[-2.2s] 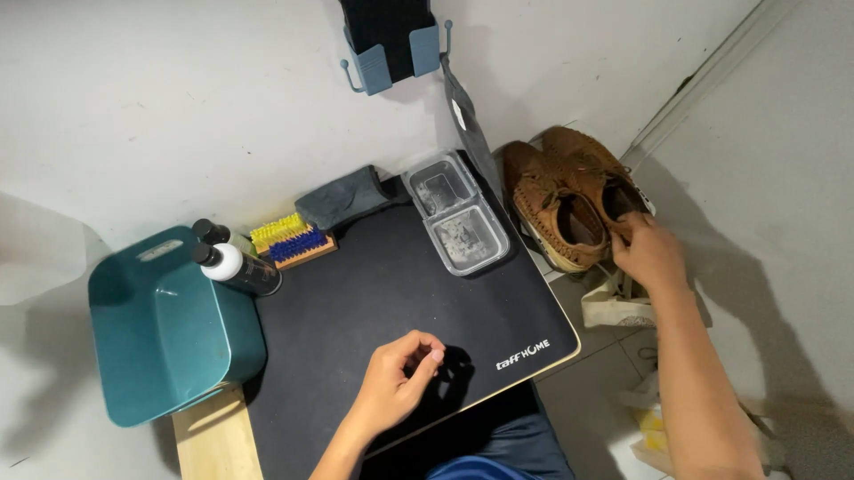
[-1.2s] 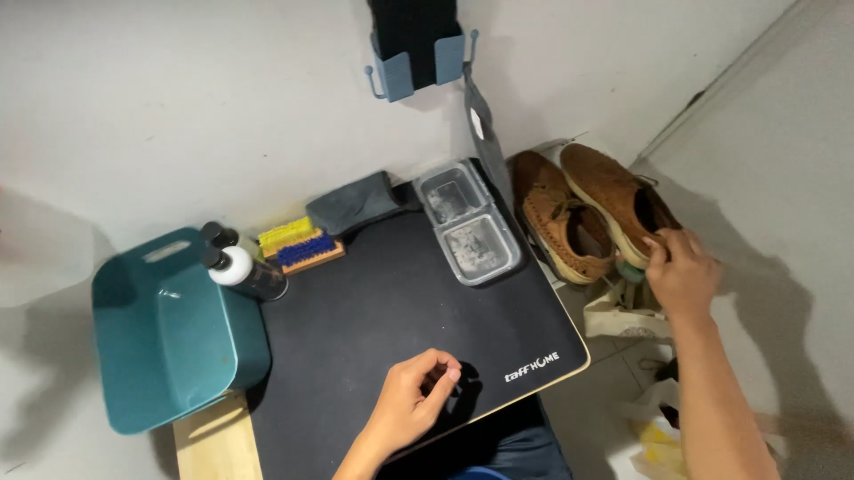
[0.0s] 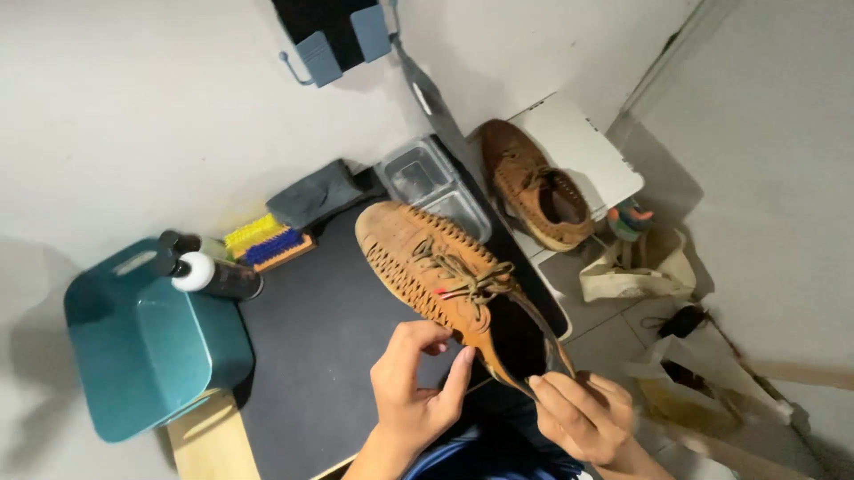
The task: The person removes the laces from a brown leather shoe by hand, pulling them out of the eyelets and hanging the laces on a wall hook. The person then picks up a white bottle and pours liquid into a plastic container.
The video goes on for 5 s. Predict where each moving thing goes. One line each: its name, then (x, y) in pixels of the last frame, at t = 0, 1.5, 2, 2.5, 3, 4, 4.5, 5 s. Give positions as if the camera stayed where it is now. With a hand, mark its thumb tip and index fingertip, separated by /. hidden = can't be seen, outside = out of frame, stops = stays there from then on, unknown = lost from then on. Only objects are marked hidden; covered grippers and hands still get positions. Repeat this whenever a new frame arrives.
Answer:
brown leather shoe: (460, 293) (315, 351) (317, 354) (338, 347) stops
brown shoelace with red tips: (460, 276) (310, 339) (301, 323) (285, 323) (273, 334) (279, 336) (320, 312) (317, 310)
left hand: (466, 347)/(450, 341) (312, 341)/(318, 339) (295, 314)/(300, 314) (217, 312)/(232, 315) (156, 348)/(167, 347) (189, 349)/(225, 372) (317, 319)/(310, 304) (303, 340)/(300, 348)
right hand: (541, 390)/(533, 383) (337, 332)/(330, 332) (318, 333)/(317, 321) (333, 342)/(332, 326) (340, 341)/(344, 335) (339, 342)/(338, 331) (331, 296)/(337, 299) (373, 263)/(346, 238)

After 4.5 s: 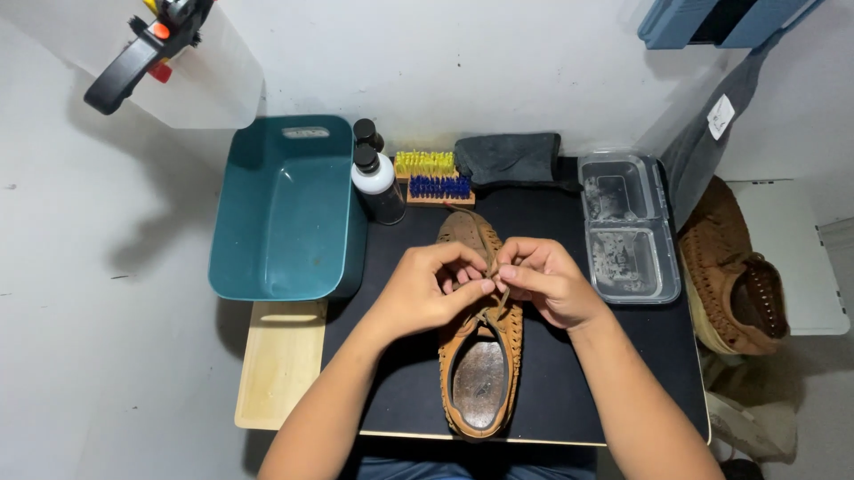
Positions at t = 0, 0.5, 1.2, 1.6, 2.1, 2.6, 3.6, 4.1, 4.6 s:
brown shoelace with red tips: (492, 284) (502, 284) (477, 323) (482, 312) (483, 299) (485, 308) (481, 311) (477, 311) (466, 312)
left hand: (487, 290)/(485, 270) (457, 301)/(451, 308) (426, 374)/(408, 371) (474, 333)/(473, 313) (481, 316)/(474, 316) (485, 317)/(483, 307) (488, 318)/(478, 321) (494, 327)/(474, 317) (487, 316)/(480, 325)
right hand: (498, 270)/(499, 276) (590, 267)/(563, 223) (522, 348)/(529, 317) (488, 325)/(510, 320) (493, 327)/(509, 320) (500, 323)/(518, 328) (494, 326)/(512, 328) stops

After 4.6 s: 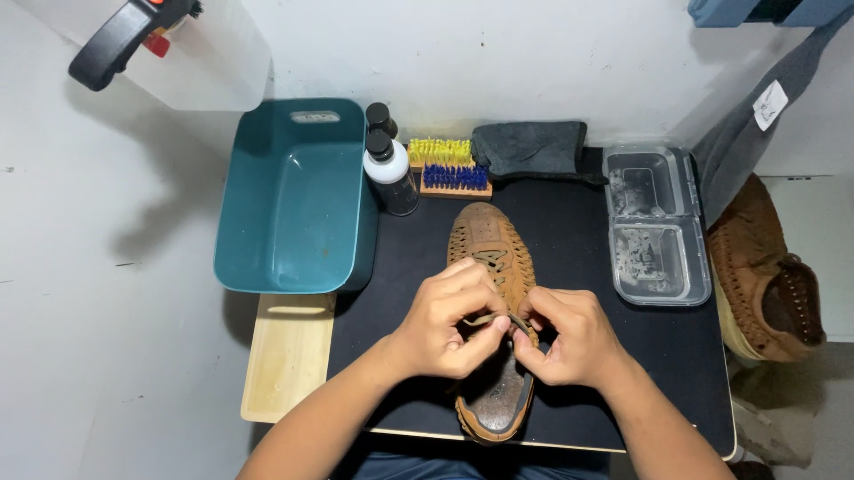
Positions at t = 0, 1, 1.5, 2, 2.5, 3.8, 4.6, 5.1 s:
brown leather shoe: (496, 320) (497, 317) (500, 319) (498, 317) (496, 318) (485, 332) stops
brown shoelace with red tips: (486, 315) (482, 325) (491, 330) (485, 313) (493, 311) (472, 317) (475, 322) (499, 303)
left hand: (509, 320)/(500, 329) (505, 326)/(494, 341) (516, 321)/(493, 321) (493, 326)/(477, 337) (476, 340)/(485, 302) (469, 324)/(483, 292) (464, 330)/(478, 298) (458, 322)/(476, 302)
right hand: (513, 329)/(530, 332) (511, 333)/(530, 333) (516, 327)/(527, 324) (519, 329)/(532, 325) (507, 312)/(504, 307) (487, 310)/(477, 308) (492, 324)/(497, 325) (603, 287)/(605, 274)

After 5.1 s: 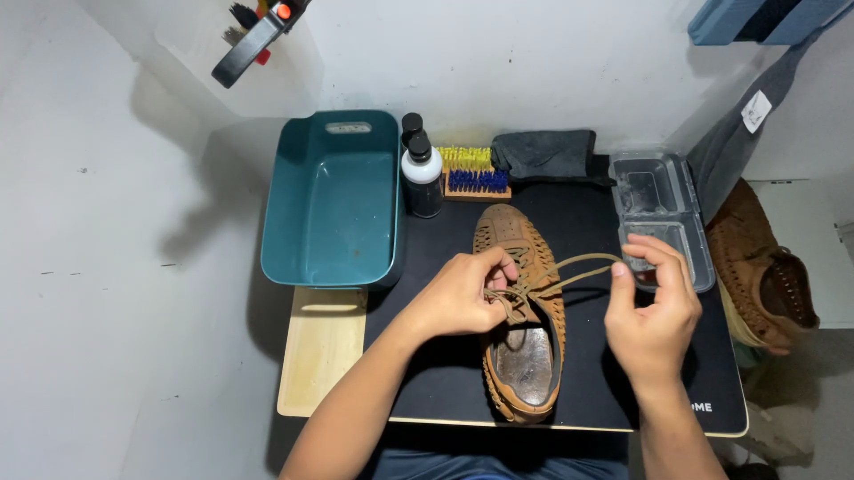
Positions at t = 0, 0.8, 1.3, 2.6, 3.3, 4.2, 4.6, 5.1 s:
brown shoelace with red tips: (532, 285) (532, 288) (530, 295) (526, 290) (525, 290) (519, 297) (521, 288) (514, 292)
left hand: (495, 305)/(509, 287) (504, 309)/(512, 285) (523, 302)/(521, 296) (536, 305)/(526, 298) (543, 296)/(528, 288) (540, 307)/(525, 296) (537, 297)/(530, 305) (534, 319)/(499, 294)
right hand: (627, 265)/(628, 253) (591, 321)/(590, 325) (549, 319)/(553, 312) (552, 308)/(560, 309) stops

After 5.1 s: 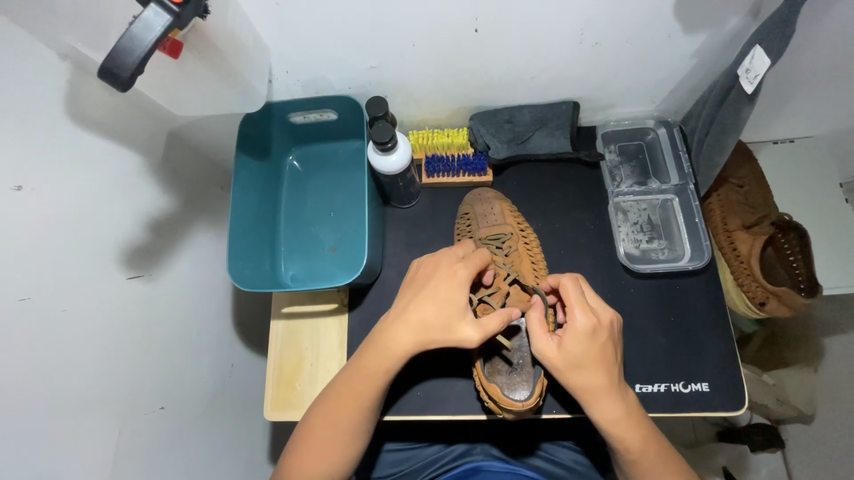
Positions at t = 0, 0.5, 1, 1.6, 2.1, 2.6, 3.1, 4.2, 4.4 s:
brown shoelace with red tips: (495, 287) (491, 278) (488, 276) (492, 274) (502, 275) (496, 274) (512, 275) (510, 287) (510, 289)
left hand: (517, 314)/(479, 290) (485, 307)/(483, 279) (484, 295)/(476, 285) (485, 294)/(477, 286) (490, 286)/(474, 286) (491, 292)/(479, 284) (493, 289)/(478, 281) (483, 285)/(463, 299) (484, 288)/(464, 305)
right hand: (542, 301)/(544, 295) (525, 270)/(527, 280) (507, 288)/(507, 286) (515, 290)/(508, 273) (543, 264)/(547, 280) (511, 289)/(509, 272) (585, 270)/(589, 284) (553, 323)/(557, 332) (554, 331)/(560, 341)

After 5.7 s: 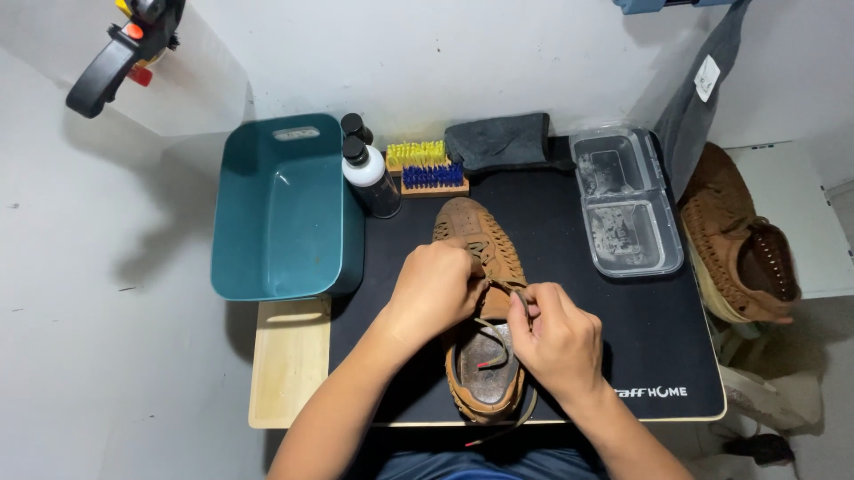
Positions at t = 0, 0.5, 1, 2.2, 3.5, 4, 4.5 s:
brown shoelace with red tips: (491, 285) (484, 270) (474, 262) (476, 264) (469, 266) (472, 265) (459, 262)
left hand: (475, 287)/(464, 284) (465, 267)/(471, 235) (448, 246)/(445, 248) (469, 259)/(457, 244) (463, 270)/(460, 275) (479, 284)/(470, 291) (434, 265)/(431, 235)

